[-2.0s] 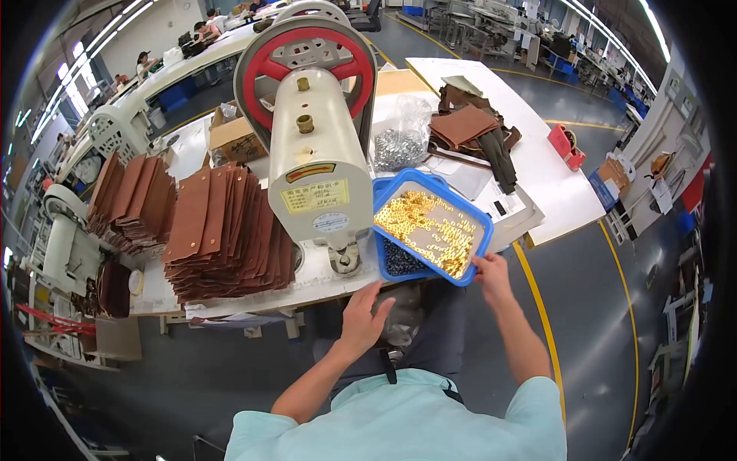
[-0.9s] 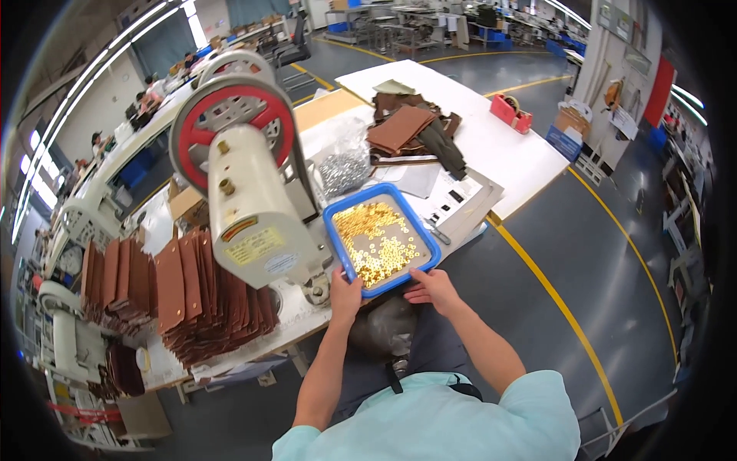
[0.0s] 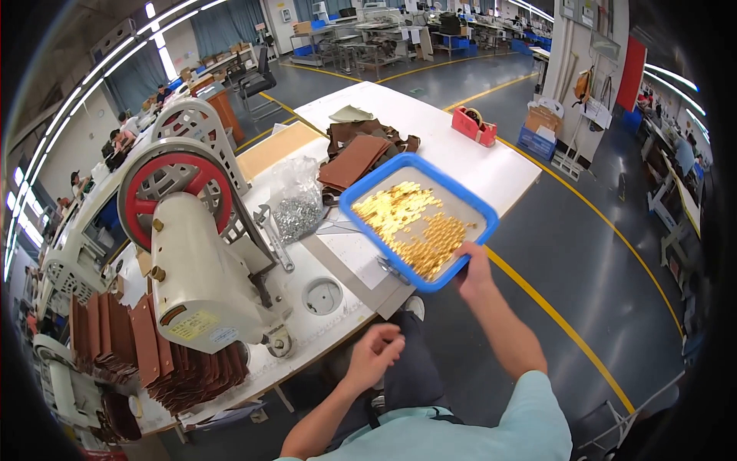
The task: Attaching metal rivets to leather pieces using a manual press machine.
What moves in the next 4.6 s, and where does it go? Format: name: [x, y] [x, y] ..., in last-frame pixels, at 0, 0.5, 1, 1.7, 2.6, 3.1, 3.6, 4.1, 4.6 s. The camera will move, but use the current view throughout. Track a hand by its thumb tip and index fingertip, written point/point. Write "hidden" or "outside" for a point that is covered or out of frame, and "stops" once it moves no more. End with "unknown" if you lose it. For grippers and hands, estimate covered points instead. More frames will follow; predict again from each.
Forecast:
blue tray of gold rivet parts: [418, 221] [468, 169] [447, 150] [435, 150] stops
metal thread snips: [390, 270] [390, 270] [390, 270] [391, 266] [247, 335] [246, 326] [249, 336] stops
cardboard box with white plastic bags: [364, 365] [364, 365] [364, 365] [364, 365] [364, 365] [364, 365] [364, 365] [364, 362] [374, 353]
left hand: [399, 343]/[396, 330] [371, 388]/[365, 387] [361, 410]/[354, 412] [364, 404]/[360, 403] [364, 417]/[362, 413] [366, 414]/[364, 411] [372, 414]/[371, 411] [369, 412]/[362, 402] [381, 398]/[373, 394]
right hand: [456, 250]/[448, 233] [487, 185]/[481, 178] [465, 159]/[468, 169] [397, 281]/[402, 268] [252, 337]/[249, 329] [260, 342]/[261, 336] [369, 374]/[365, 367] [396, 363]/[405, 352] [413, 343]/[408, 335]

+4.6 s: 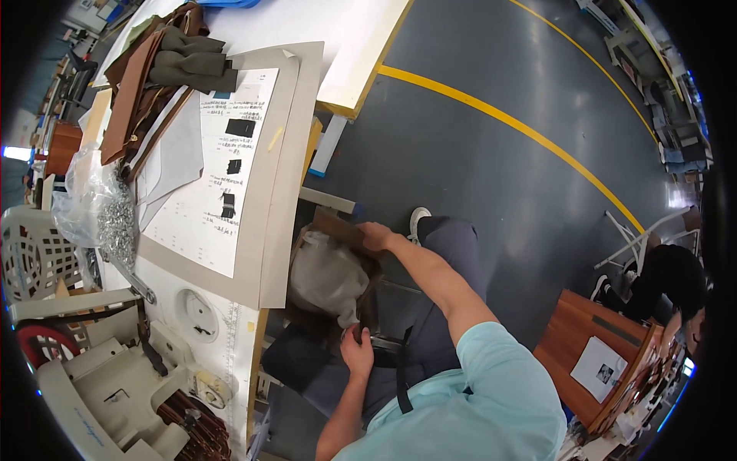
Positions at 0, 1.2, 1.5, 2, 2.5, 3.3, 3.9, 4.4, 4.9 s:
cardboard box with white plastic bags: [329, 272] [394, 152] [398, 156] [382, 174] stops
left hand: [366, 330]/[356, 327] [382, 319]/[379, 313] [383, 318]/[380, 316] [383, 309]/[380, 307] [385, 321]/[375, 312] [340, 351]/[335, 343] [338, 354]/[334, 349] outside outside
right hand: [364, 238]/[353, 229] [460, 178]/[459, 171] [457, 188]/[457, 181] [446, 197]/[446, 197] [490, 304]/[491, 295] [443, 285]/[443, 274] [284, 226]/[268, 222] [290, 209]/[272, 206] [330, 321]/[333, 319]

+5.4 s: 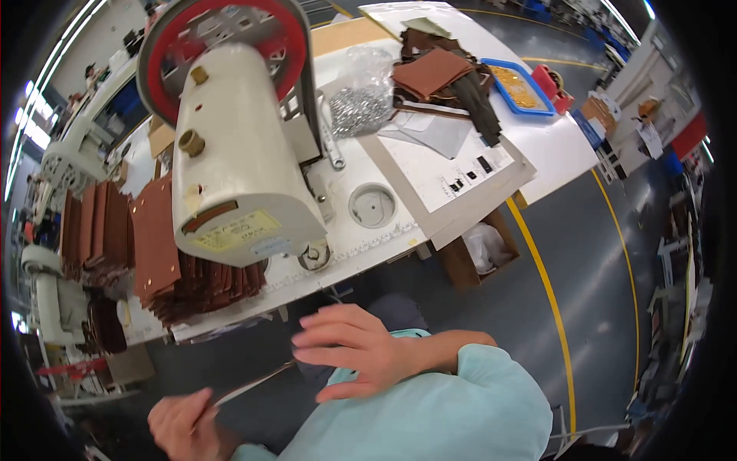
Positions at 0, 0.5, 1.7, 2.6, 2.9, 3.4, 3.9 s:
brown leather panel with rivets: [253, 384] [358, 308] [346, 272] [352, 269] [347, 268] [339, 275] [344, 278]
left hand: [214, 405]/[199, 394] [323, 293]/[316, 282] [319, 255]/[311, 246] [318, 258]/[313, 248] [319, 261]/[314, 246] [316, 254]/[312, 243] [324, 249]/[320, 241]
right hand: [318, 380]/[301, 347] [358, 289]/[353, 279] [353, 233]/[349, 234] [365, 237]/[361, 229] [360, 236]/[356, 225] [331, 249]/[328, 233] [334, 249]/[332, 227]

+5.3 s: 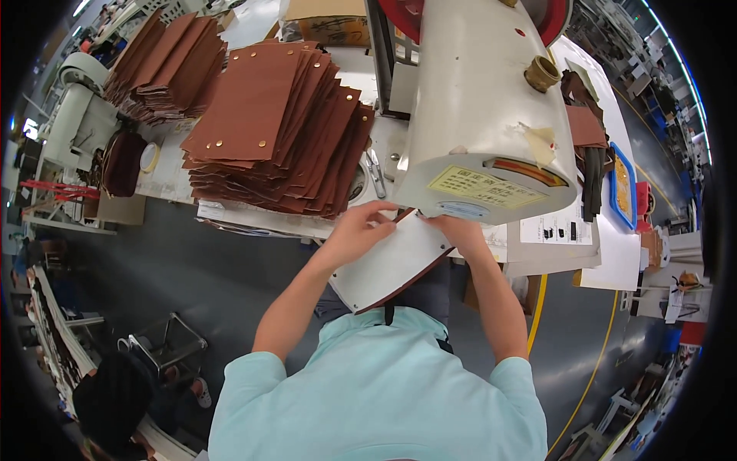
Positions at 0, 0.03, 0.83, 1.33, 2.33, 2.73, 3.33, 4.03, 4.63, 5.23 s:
brown leather panel with rivets: [389, 260] [390, 261] [400, 251] [401, 251] [395, 246] [396, 247] [380, 252] [342, 282] [379, 288] [377, 260]
left hand: [389, 235]/[391, 217] [396, 229]/[398, 213] [403, 215]/[405, 205] [402, 215]/[405, 207] [390, 219]/[384, 207] [391, 219]/[389, 207] [366, 232]/[362, 220] [255, 190]/[273, 208] [316, 250]/[337, 244] [300, 234]/[314, 246]
right hand: [422, 217]/[426, 198] [421, 216]/[426, 197] [428, 216]/[430, 201] [436, 236]/[436, 222] [417, 215]/[424, 194] [424, 208]/[428, 191] [415, 275]/[410, 257] [390, 293]/[383, 280] [436, 285]/[438, 271] [448, 258]/[436, 256]

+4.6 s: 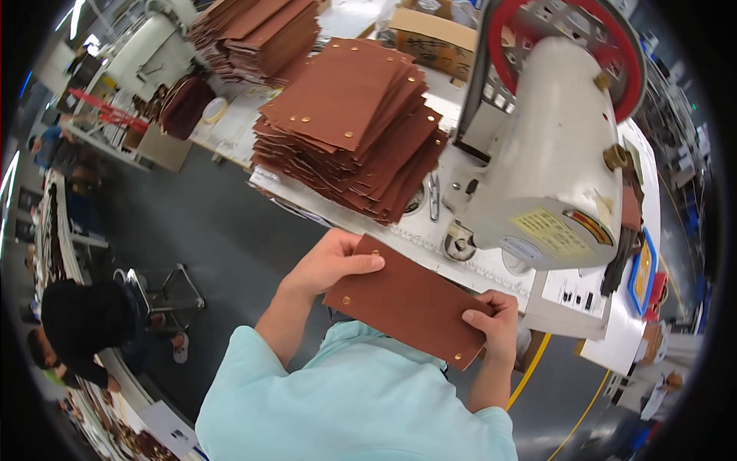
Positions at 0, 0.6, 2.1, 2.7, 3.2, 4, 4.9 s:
brown leather panel with rivets: [408, 302] [417, 275] [587, 284] stops
brown leather panel with rivets: [332, 95] [332, 95] [247, 168] [427, 296] [432, 293] [451, 280] [451, 277]
left hand: [375, 247]/[392, 247] [357, 228]/[364, 243] [140, 145]/[148, 126] [427, 286]/[429, 263] [422, 267]/[423, 268] [456, 245]/[456, 239] [451, 246]/[451, 239]
right hand: [464, 314]/[469, 302] [480, 292]/[469, 288] [488, 303]/[493, 291] [445, 276]/[447, 263] [461, 281]/[458, 284] [488, 260]/[480, 257] [487, 263]/[480, 260]

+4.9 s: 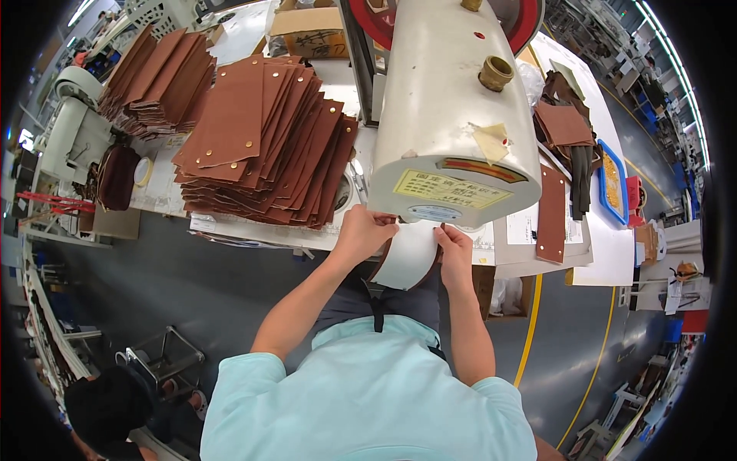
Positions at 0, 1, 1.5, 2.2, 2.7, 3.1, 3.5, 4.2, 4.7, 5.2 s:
brown leather panel with rivets: [408, 255] [397, 255] [387, 259] [379, 262] [389, 259] [392, 261] [393, 254] [399, 268] [623, 205] [572, 216]
brown leather panel with rivets: [229, 114] [229, 114] [229, 114] [229, 114] [229, 114] [229, 114] [229, 114] [229, 114] [230, 109] [145, 202]
left hand: [393, 226]/[391, 218] [391, 214]/[391, 199] [356, 224]/[356, 206] [387, 231]/[386, 221] [388, 224]/[386, 225] [369, 251]/[367, 232] [385, 223]/[384, 212] [377, 223]/[376, 216] [250, 147]/[239, 135] [64, 245]/[63, 229]
right hand: [438, 229]/[430, 228] [405, 222]/[410, 205] [429, 277]/[428, 267] [406, 222]/[409, 202] [415, 224]/[416, 210] [407, 227]/[408, 223] [403, 221]/[408, 205] [419, 268]/[419, 258] [599, 208]/[611, 197] [411, 287]/[418, 266]

